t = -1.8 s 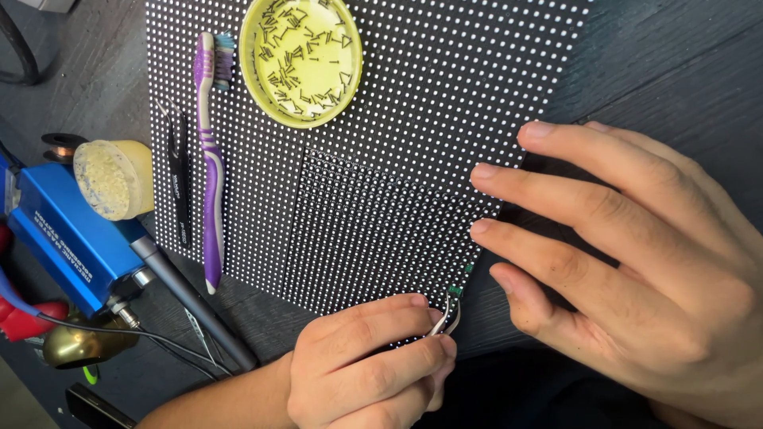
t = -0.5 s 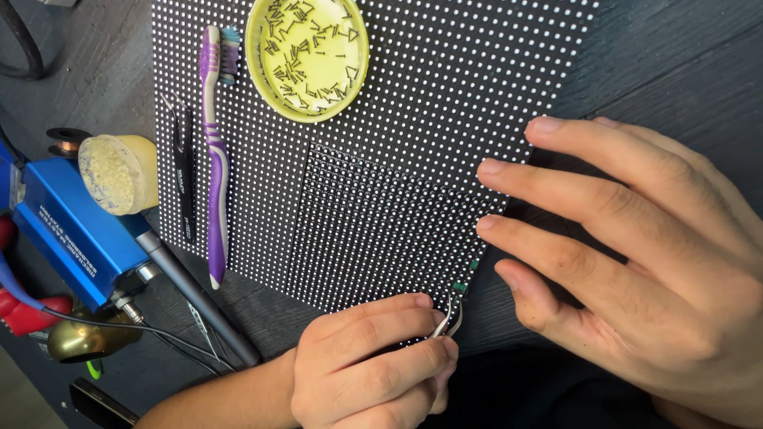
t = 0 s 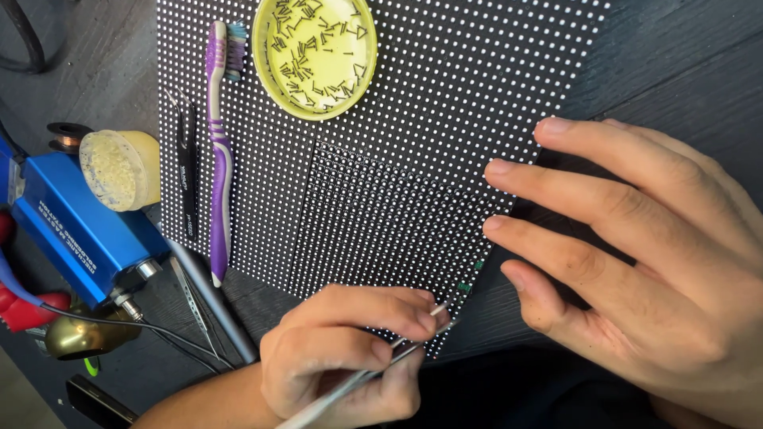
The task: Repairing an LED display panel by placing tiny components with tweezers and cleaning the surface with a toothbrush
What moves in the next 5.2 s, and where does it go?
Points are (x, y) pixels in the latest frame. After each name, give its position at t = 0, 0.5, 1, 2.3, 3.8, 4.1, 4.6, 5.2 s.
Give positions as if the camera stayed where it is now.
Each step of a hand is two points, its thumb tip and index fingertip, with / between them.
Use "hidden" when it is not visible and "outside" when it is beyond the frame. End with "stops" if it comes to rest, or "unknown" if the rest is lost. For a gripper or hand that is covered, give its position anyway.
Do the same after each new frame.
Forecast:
silver curved tweezers: (355, 381) (389, 376) (395, 370) stops
left hand: (421, 350)/(375, 360) (438, 358)/(413, 364) (449, 345)/(419, 360) (451, 335)/(420, 358) (445, 332)/(419, 357) (444, 343)/(418, 358) (438, 341)/(421, 357) (433, 345)/(415, 359)

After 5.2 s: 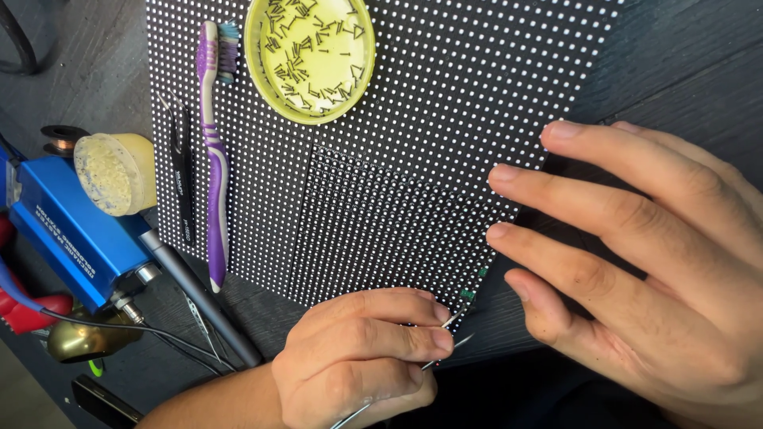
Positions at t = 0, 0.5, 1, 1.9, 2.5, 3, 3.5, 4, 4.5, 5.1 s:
left hand: (434, 364)/(416, 377) (440, 359)/(418, 376) (428, 372)/(417, 379) (425, 369)/(415, 378) (427, 377)/(415, 381) (424, 376)/(419, 380) (430, 370)/(416, 379) (424, 375)/(419, 381) stops

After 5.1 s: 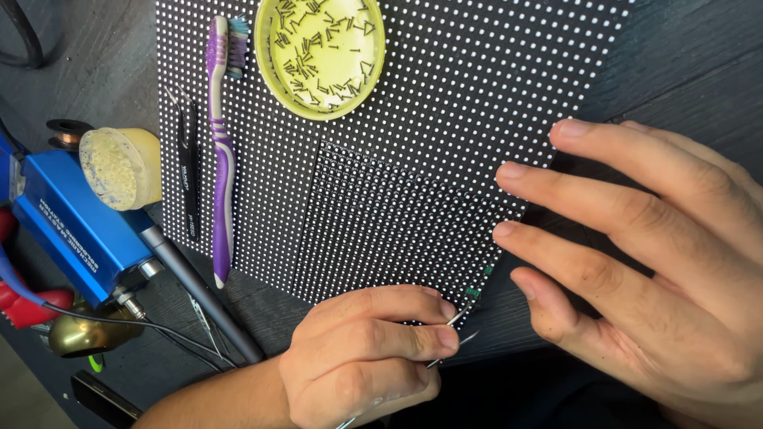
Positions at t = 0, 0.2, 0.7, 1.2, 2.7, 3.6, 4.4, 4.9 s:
silver curved tweezers: (395, 387) (397, 389) (399, 390) (412, 385) (412, 387) (407, 386) (443, 354) (453, 344)
left hand: (432, 371)/(428, 375) (430, 371)/(426, 374) (431, 372)/(425, 379) (423, 378)/(429, 384) (421, 387)/(429, 387) (427, 382)/(423, 385) (443, 382)/(436, 393) (435, 415)/(429, 418)

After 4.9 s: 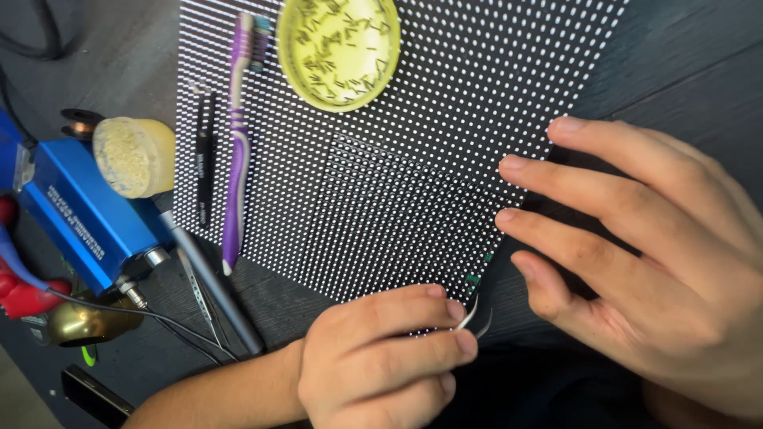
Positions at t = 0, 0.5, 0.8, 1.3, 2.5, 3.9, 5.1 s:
silver curved tweezers: (453, 334) (296, 295) (263, 246) (253, 227) stops
purple and white toothbrush: (240, 141) (240, 141) (240, 141) (193, 160) (334, 294) (298, 310) (292, 228)
left hand: (447, 377)/(440, 382) (285, 370)/(284, 328) (248, 296)/(224, 274) (204, 219)/(151, 218) (321, 336)/(286, 318) (283, 337)/(281, 316) (311, 263)/(276, 249)
right hand: (521, 246)/(500, 216) (495, 309)/(484, 285) (478, 333)/(465, 302) (454, 362)/(441, 328) (476, 291)/(467, 254) (467, 281)/(464, 244) (471, 261)/(470, 230)

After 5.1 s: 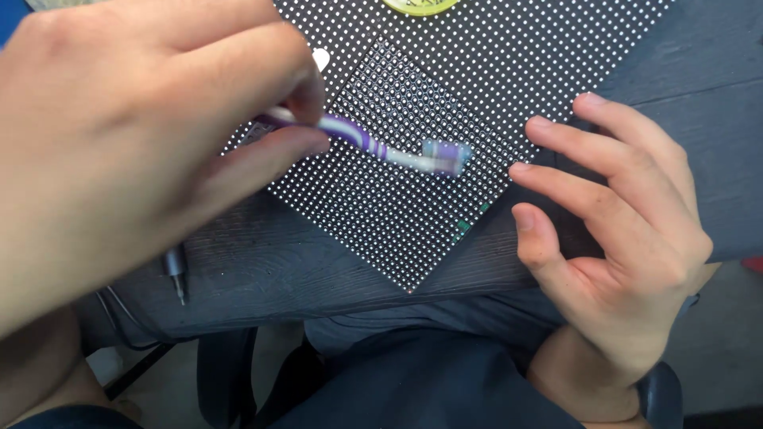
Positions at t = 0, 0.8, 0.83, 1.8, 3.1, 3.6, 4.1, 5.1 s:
silver curved tweezers: (265, 122) (265, 122) (265, 122) (423, 253) (423, 257) (425, 257) (422, 257) (435, 250)
purple and white toothbrush: (334, 126) (253, 84) stops
left hand: (345, 170)/(309, 144) (257, 182)/(212, 126) (251, 190)/(217, 133) (419, 228)/(421, 231) (430, 231)/(435, 231) (429, 233)/(433, 231) (435, 228)/(440, 231) (464, 235)/(465, 228)
right hand: (528, 194)/(518, 174) (526, 203)/(520, 181) (527, 201)/(520, 181) (498, 198)/(500, 171) (502, 199)/(501, 169) (502, 200)/(501, 171) (505, 197)/(504, 168) (529, 187)/(525, 164)

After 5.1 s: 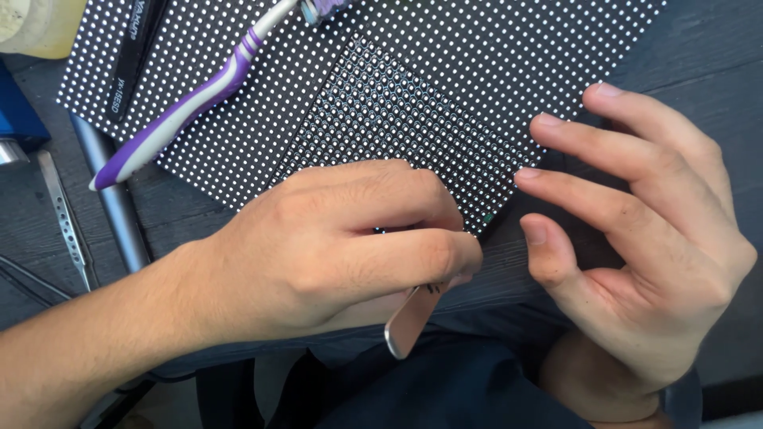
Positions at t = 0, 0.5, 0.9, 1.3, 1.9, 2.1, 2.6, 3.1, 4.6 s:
silver curved tweezers: (428, 293) (430, 292) (432, 297) (433, 298) (432, 295) (431, 289) (432, 288) (431, 291) (420, 238)
left hand: (461, 276)/(462, 263) (466, 267)/(467, 267) (468, 275)/(470, 272) (467, 277)/(470, 274) (469, 265)/(471, 273) (478, 264)/(480, 266) (474, 267)/(476, 268) (464, 264)/(473, 271) (463, 282)/(468, 256)

